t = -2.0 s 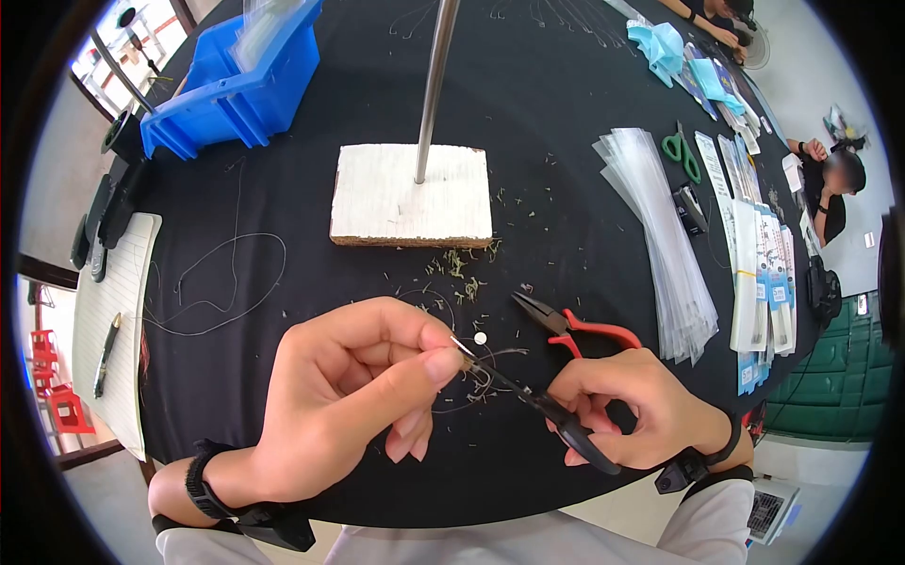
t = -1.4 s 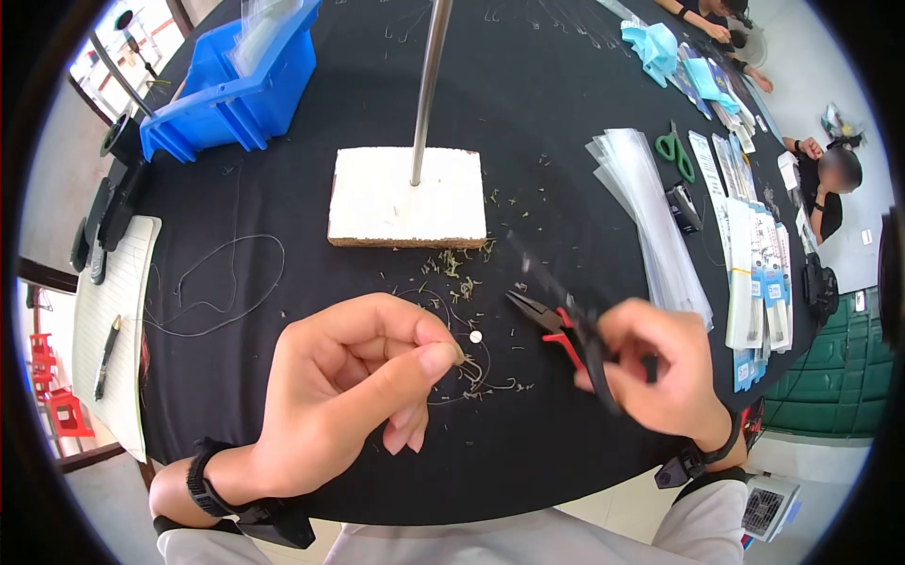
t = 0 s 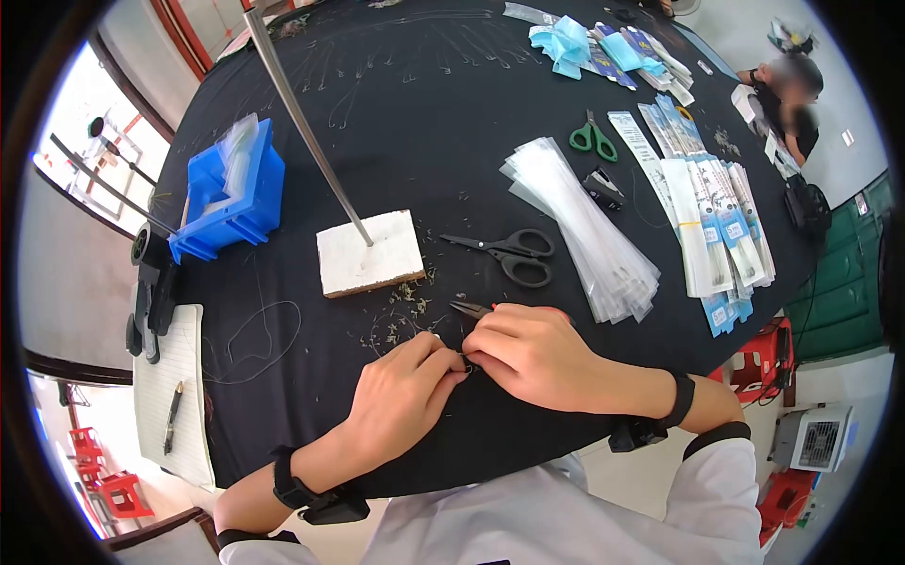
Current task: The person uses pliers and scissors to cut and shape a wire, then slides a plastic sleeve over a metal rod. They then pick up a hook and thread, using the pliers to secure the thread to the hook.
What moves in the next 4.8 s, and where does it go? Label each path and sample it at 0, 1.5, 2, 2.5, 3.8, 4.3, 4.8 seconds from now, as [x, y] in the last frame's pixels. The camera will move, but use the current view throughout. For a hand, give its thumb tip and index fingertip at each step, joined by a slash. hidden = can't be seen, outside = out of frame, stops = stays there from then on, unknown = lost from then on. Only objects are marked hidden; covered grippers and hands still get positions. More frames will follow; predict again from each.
thin fishing line with hooks: [467, 366] [462, 364] [470, 364] [464, 362] [323, 165] [332, 168] [308, 181]
left hand: [456, 377]/[454, 366] [458, 379]/[456, 358] [456, 376]/[454, 370] [450, 371]/[447, 366] [377, 319]/[392, 303] [385, 320]/[403, 310] [385, 326]/[407, 326]
right hand: [480, 356]/[478, 351] [484, 378]/[480, 367] [487, 360]/[488, 350] [478, 364]/[474, 357] outside outside outside

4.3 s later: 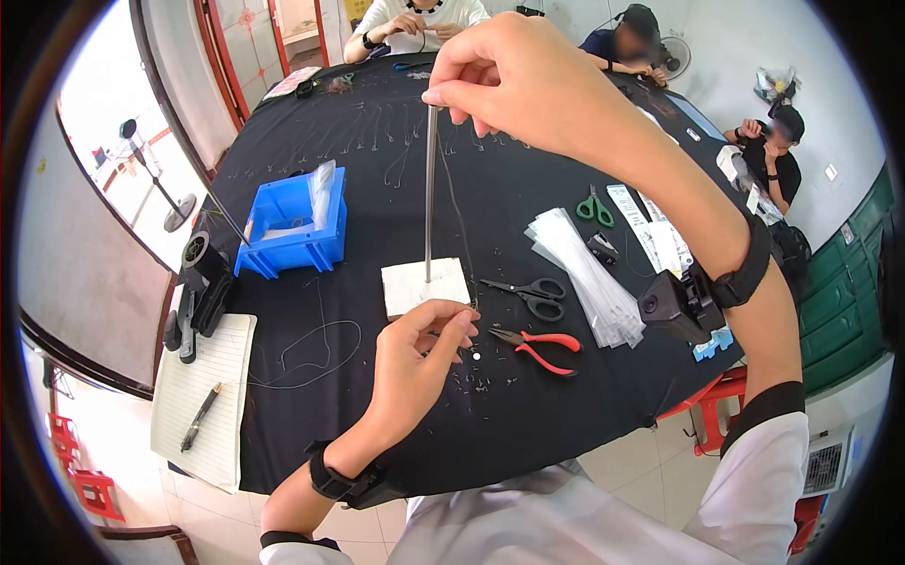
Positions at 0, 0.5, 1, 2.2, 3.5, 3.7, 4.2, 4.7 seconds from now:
thin fishing line with hooks: [458, 212] [449, 216] [450, 221] [462, 240] [459, 209] [460, 207] [446, 199] [433, 207]
left hand: [464, 319]/[473, 316] [462, 324]/[472, 329] [461, 328]/[475, 340] [461, 317]/[466, 329] [466, 302]/[471, 318] [464, 303]/[470, 319] [454, 297]/[460, 302] [309, 200]/[305, 192]
right hand: [433, 89]/[454, 97] [445, 92]/[462, 95] [466, 300]/[484, 327] [479, 216]/[469, 229] [454, 119]/[442, 123] [456, 121]/[444, 127] [456, 245]/[455, 255] [442, 279]/[442, 284]

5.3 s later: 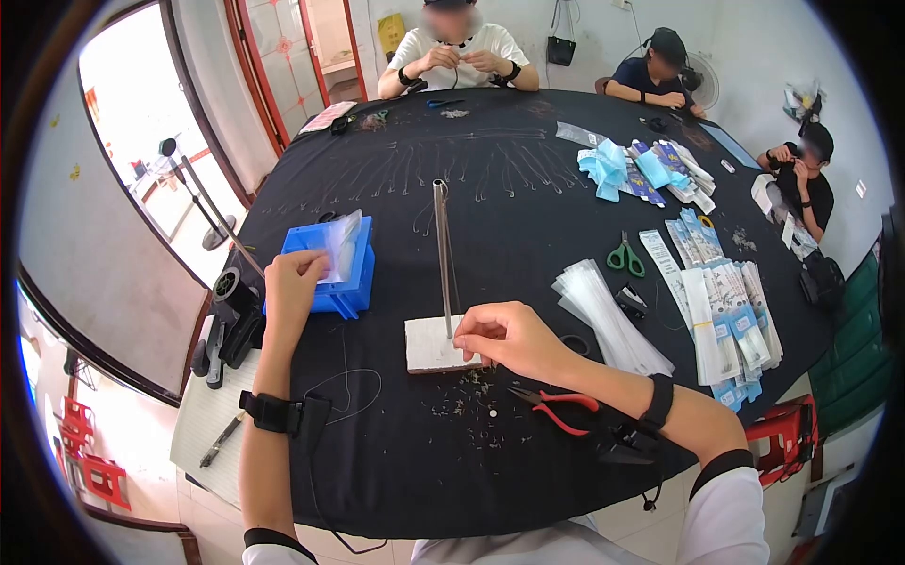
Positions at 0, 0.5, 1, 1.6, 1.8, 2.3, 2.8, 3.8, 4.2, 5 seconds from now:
clear plastic sleeve: [339, 246] [381, 274] [415, 305] [379, 157] [392, 164] [411, 167] [415, 170] [433, 204] [427, 209] [433, 230]
left hand: [321, 259]/[320, 257] [356, 247]/[376, 261] [454, 372]/[453, 367] [372, 155]/[379, 174] [396, 171]/[399, 183] [414, 199]/[417, 192] [429, 226]/[422, 223] [471, 300]/[471, 295] [471, 307]/[467, 305] [469, 310]/[468, 310]
right hand: [460, 343]/[460, 346] [457, 371]/[453, 371] [458, 358]/[455, 360] [457, 352]/[454, 353] [461, 351]/[462, 354] [463, 346]/[462, 346] [476, 342]/[476, 346] [477, 316]/[477, 326] [475, 317]/[476, 328] [496, 332]/[487, 331]

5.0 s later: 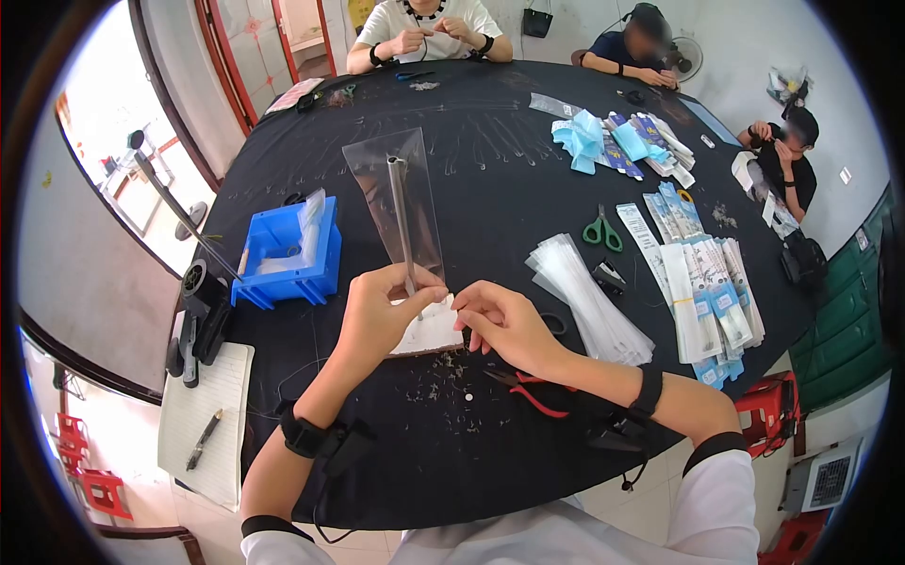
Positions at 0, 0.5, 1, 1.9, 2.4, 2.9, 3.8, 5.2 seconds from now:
thin fishing line with hooks: [414, 233] [409, 231] [409, 231] [407, 230] [407, 187] outside hidden hidden
clear plastic sleeve: [397, 209] [403, 219] [409, 223] [407, 223] [396, 186] outside [599, 305] hidden
left hand: [438, 292]/[437, 292] [439, 298]/[437, 298] [435, 296]/[435, 291] [439, 295]/[439, 292] [435, 279]/[434, 276] [467, 31]/[459, 31] [540, 293]/[541, 272] [374, 327]/[377, 311]
right hand: [468, 314]/[458, 313] [487, 275]/[481, 265] [402, 183]/[417, 147] [421, 153]/[421, 151] [404, 89]/[410, 85] unknown

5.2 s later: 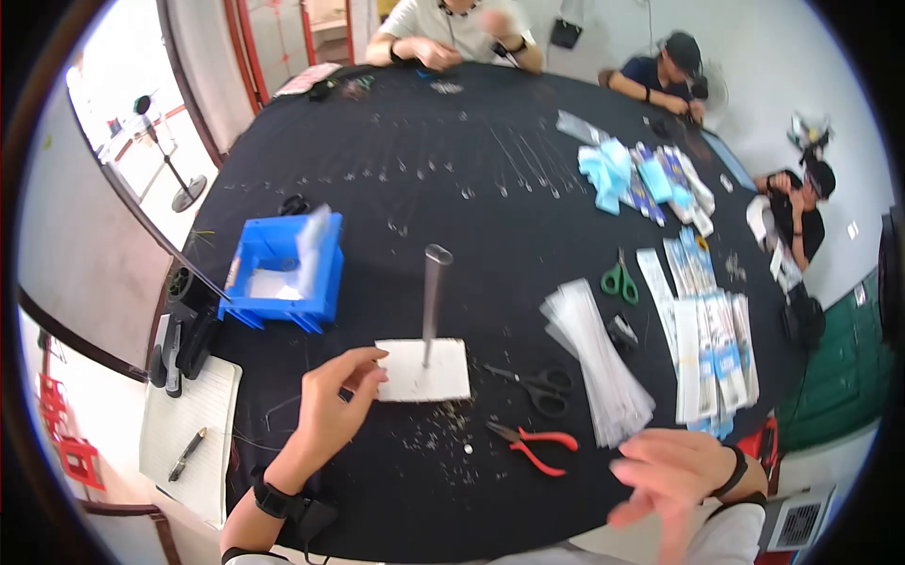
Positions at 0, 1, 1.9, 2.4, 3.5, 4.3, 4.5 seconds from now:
thin fishing line with hook: hidden [396, 214] [391, 216] [453, 391] [412, 443] [402, 474] [404, 482]
left hand: [376, 375]/[380, 358] [356, 369]/[365, 357] [357, 370]/[365, 357] [400, 433]/[406, 409] [279, 427]/[344, 481] [300, 364]/[352, 337] [302, 360]/[352, 330]
right hand: [595, 511]/[604, 489] [408, 228]/[418, 229] [439, 241]/[437, 241] [506, 389]/[502, 381] [495, 441]/[483, 432] [487, 530]/[458, 525] [491, 543]/[463, 538]

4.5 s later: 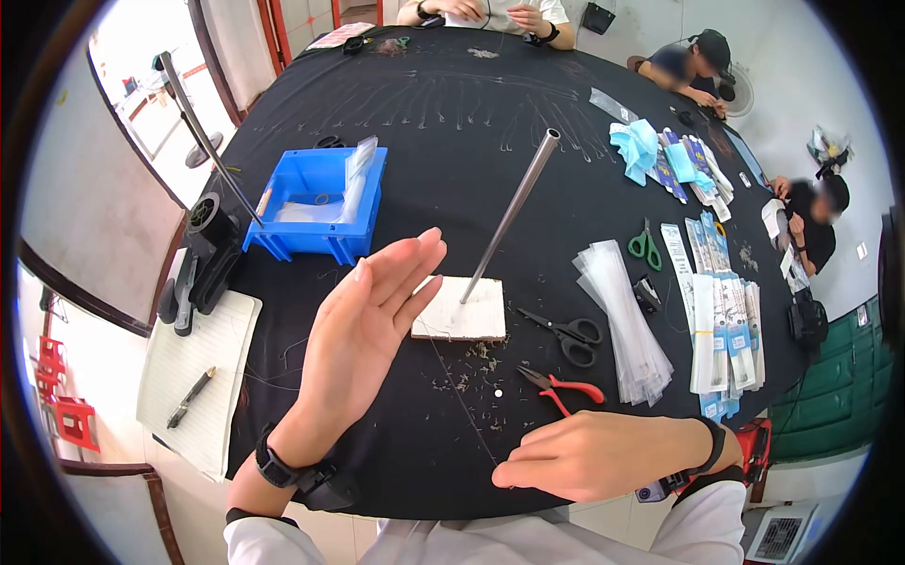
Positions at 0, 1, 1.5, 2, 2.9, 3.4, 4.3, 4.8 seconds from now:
thin fishing line with hook: [461, 403] [463, 362] [468, 397] [444, 417] [518, 378] [488, 409] [506, 397] [483, 373]
left hand: [359, 263]/[416, 237] [382, 302]/[418, 307] [414, 300]/[466, 323] [376, 253]/[433, 250] [460, 420]/[505, 458] [423, 336]/[482, 336] [495, 401]/[501, 413] [473, 369]/[481, 384]
right hand: [535, 484]/[507, 478] [532, 395]/[524, 391] [506, 413]/[494, 410] [497, 475]/[472, 467] [574, 321]/[560, 309] [504, 443]/[492, 435] [526, 415]/[524, 403] [560, 360]/[573, 339]

